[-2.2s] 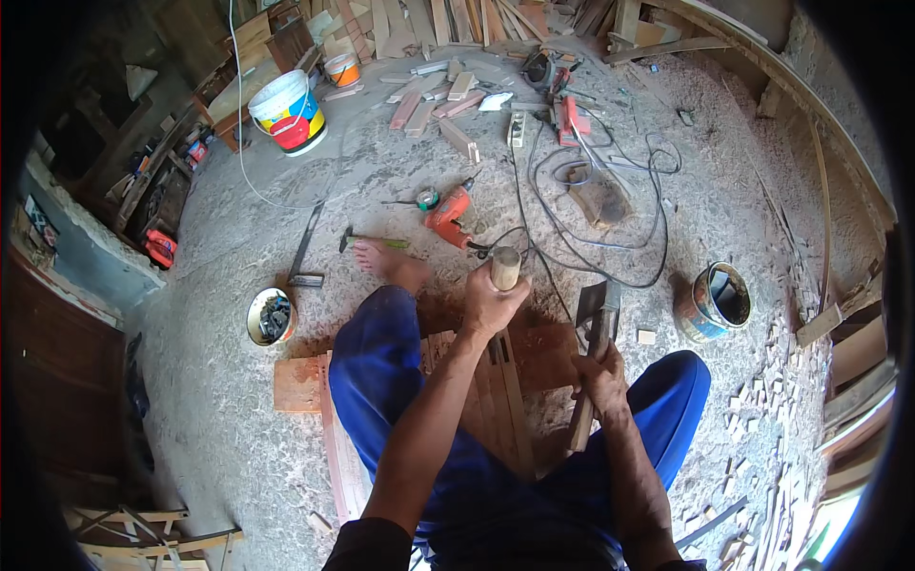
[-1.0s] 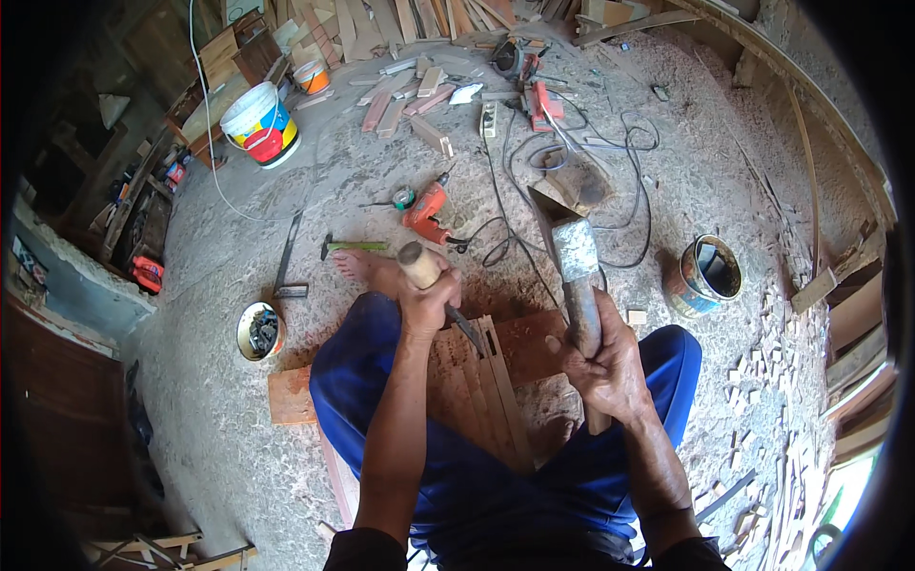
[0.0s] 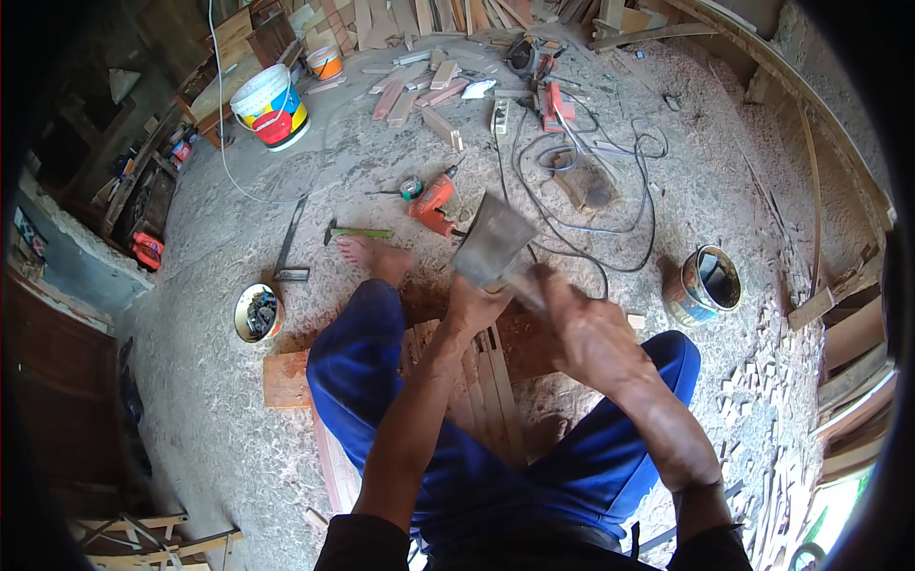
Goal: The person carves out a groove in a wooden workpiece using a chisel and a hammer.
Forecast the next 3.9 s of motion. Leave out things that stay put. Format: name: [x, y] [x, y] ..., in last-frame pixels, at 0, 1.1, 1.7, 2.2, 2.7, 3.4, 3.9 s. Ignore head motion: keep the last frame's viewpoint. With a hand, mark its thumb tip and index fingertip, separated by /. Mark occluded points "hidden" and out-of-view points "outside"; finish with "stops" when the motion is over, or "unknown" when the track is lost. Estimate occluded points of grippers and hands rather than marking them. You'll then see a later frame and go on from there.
hatchet with wooden handle, used as a hammer: [529, 290] [529, 309] [570, 335] [566, 336] [564, 324] [514, 317] [592, 334]
chisel with slim pale wooden handle: [483, 297] [499, 338] [485, 286] [487, 289] [488, 293] [469, 330] [480, 282]
left hand: [511, 288]/[508, 272] [521, 331]/[516, 326] [508, 275]/[496, 276] [510, 279]/[500, 277] [510, 286]/[501, 280] [501, 309]/[493, 297] [508, 267]/[485, 242]
right hand: [557, 332]/[545, 277] [554, 354]/[551, 307] [549, 357]/[556, 327] [543, 359]/[551, 337] [553, 353]/[561, 308] [554, 348]/[546, 310] [573, 361]/[578, 334]

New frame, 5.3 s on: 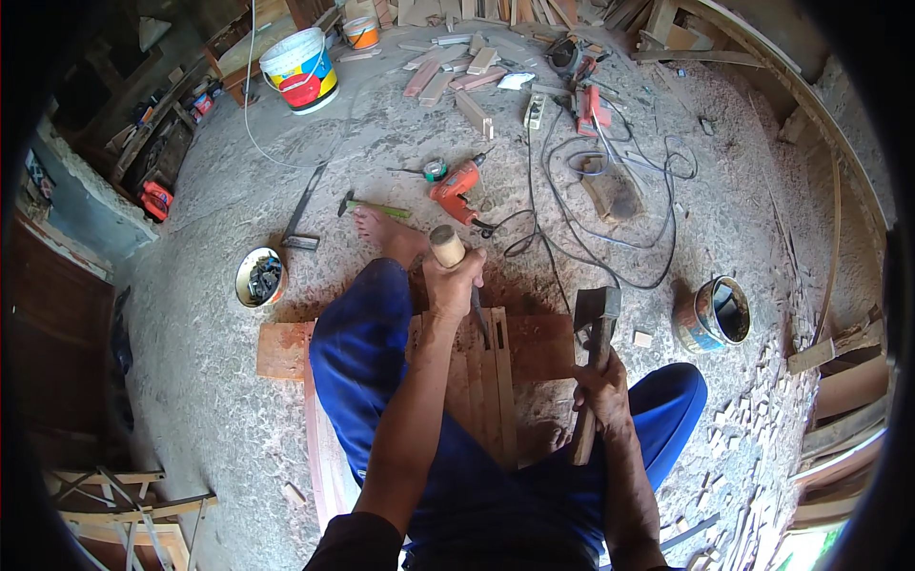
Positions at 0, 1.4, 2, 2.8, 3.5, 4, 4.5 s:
hatchet with wooden handle, used as a hammer: [598, 350] [573, 261] [559, 289] [490, 283] [547, 307] [567, 312] [496, 297]
chisel with slim pale wooden handle: [462, 278] [463, 288] [461, 289] [457, 309] [476, 322] [454, 290] [466, 323]
left hand: [480, 251]/[467, 249] [494, 270]/[485, 274] [489, 270]/[482, 274] [481, 282]/[474, 268] [505, 303]/[493, 304] [482, 273]/[468, 269] [489, 289]/[485, 280]
right hand: [575, 368]/[585, 348] [590, 311]/[583, 252] [577, 331]/[566, 272] [555, 314]/[534, 271] [563, 344]/[566, 312] [558, 347]/[569, 320] [556, 335]/[529, 283]

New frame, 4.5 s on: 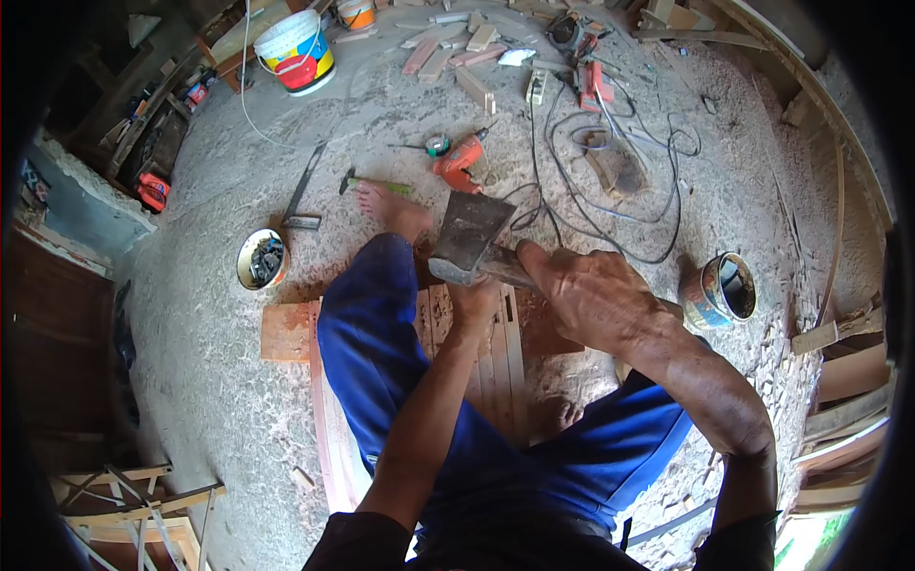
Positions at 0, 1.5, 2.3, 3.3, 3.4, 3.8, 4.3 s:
hatchet with wooden handle, used as a hammer: [509, 267] [603, 288] [547, 269] [521, 259] [502, 254] [487, 249] [521, 272]
chisel with slim pale wooden handle: [476, 295] [469, 284] [473, 262] [469, 284] [465, 286] [469, 284] [482, 298]
left hand: [499, 260]/[495, 252] [500, 267]/[486, 269] [501, 250]/[492, 248] [491, 258]/[480, 239] [491, 260]/[478, 243] [496, 259]/[484, 246] [517, 284]/[508, 267]
right hand: [570, 306]/[543, 253] [580, 328]/[586, 289] [559, 317]/[556, 256] [573, 312]/[551, 244] [562, 299]/[541, 243] [546, 292]/[530, 253] [568, 311]/[554, 276]

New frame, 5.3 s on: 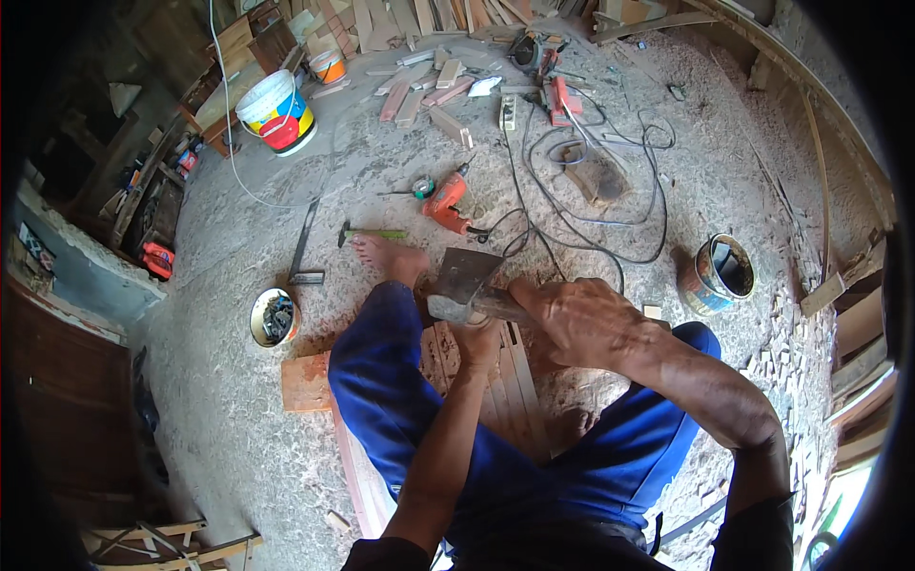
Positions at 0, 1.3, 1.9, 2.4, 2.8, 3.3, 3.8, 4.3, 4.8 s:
hatchet with wooden handle, used as a hammer: [500, 304] [537, 367] [574, 349] [570, 349] [580, 343] [538, 284] [537, 232] [518, 278] [587, 317]
chisel with slim pale wooden handle: [476, 331] [458, 282] [516, 276] [516, 275] [522, 280] [489, 296] [489, 280] [490, 303] [487, 283]
left hand: [503, 301]/[485, 286] [484, 263]/[459, 242] [546, 259]/[528, 250] [541, 262]/[530, 256] [541, 267]/[531, 264] [520, 279]/[521, 259] [514, 277]/[510, 266] [521, 284]/[513, 278] [514, 271]/[502, 274]
right hand: [550, 330]/[531, 292] [527, 383]/[526, 368] [553, 355]/[556, 344] [552, 356]/[555, 345] [557, 355]/[561, 335] [576, 326]/[567, 281] [581, 297]/[564, 224] [559, 322]/[550, 281] [566, 343]/[573, 308]

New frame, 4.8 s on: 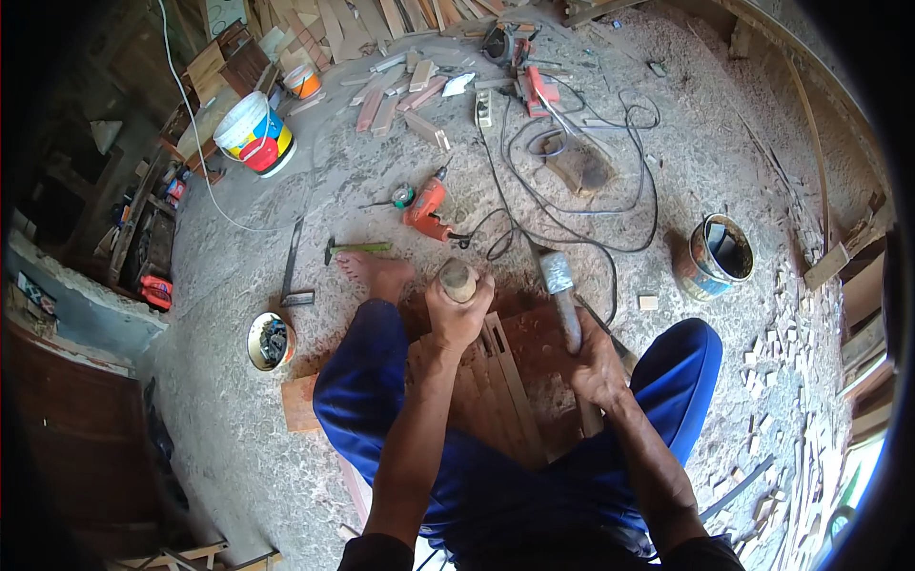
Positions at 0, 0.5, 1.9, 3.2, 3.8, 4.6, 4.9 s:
hatchet with wooden handle, used as a hammer: [569, 323] [569, 335] [585, 316] [687, 292] [612, 317] [612, 318] [599, 319]
chisel with slim pale wooden handle: [462, 297] [473, 300] [452, 280] [555, 371] stops
chisel with thick worn wooden handle: [616, 344] [616, 344] hidden [610, 283] [439, 309] [447, 321] [476, 314]
left hand: [490, 281]/[477, 285] [499, 286]/[487, 290] [486, 268]/[472, 265] [625, 288]/[628, 282] [473, 287]/[453, 274] [477, 293]/[469, 293] [507, 288]/[497, 294]
right hand: [549, 352]/[554, 314] [545, 360]/[552, 329] [581, 344]/[586, 309] [666, 313]/[676, 283] [597, 337]/[598, 308] [596, 339]/[597, 311] [581, 343]/[586, 311]

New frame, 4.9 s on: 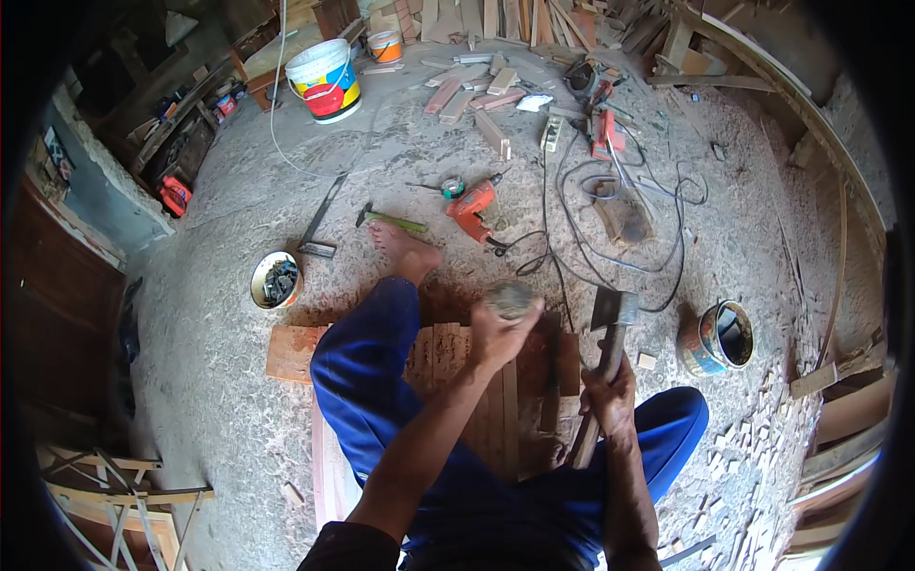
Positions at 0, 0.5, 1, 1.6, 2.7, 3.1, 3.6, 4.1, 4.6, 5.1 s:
hatchet with wooden handle, used as a hammer: [609, 357] [531, 356] [875, 399] [579, 377] [568, 381] [562, 387] [523, 347] [515, 270] [520, 269] [546, 278]
chisel with thick worn wooden handle: [506, 317] [490, 360] [506, 343] [492, 347] [461, 312] [481, 365] [484, 324] [487, 289] [489, 289] [492, 272]
left hand: [538, 303]/[527, 306] [529, 338]/[520, 325] [539, 334]/[527, 332] [532, 326]/[518, 329] [493, 286]/[484, 300] [517, 347]/[503, 336] [477, 287]/[497, 273] [518, 268]/[508, 247] [521, 266]/[512, 247] [517, 255]/[516, 248]
right hand: [587, 374]/[599, 346] [572, 395]/[553, 343] [731, 368]/[756, 324] [560, 397]/[569, 365] [552, 397]/[559, 378] [551, 403]/[568, 363] [559, 386]/[548, 325] [555, 311]/[543, 270] [560, 304]/[547, 272] [574, 324]/[566, 278]

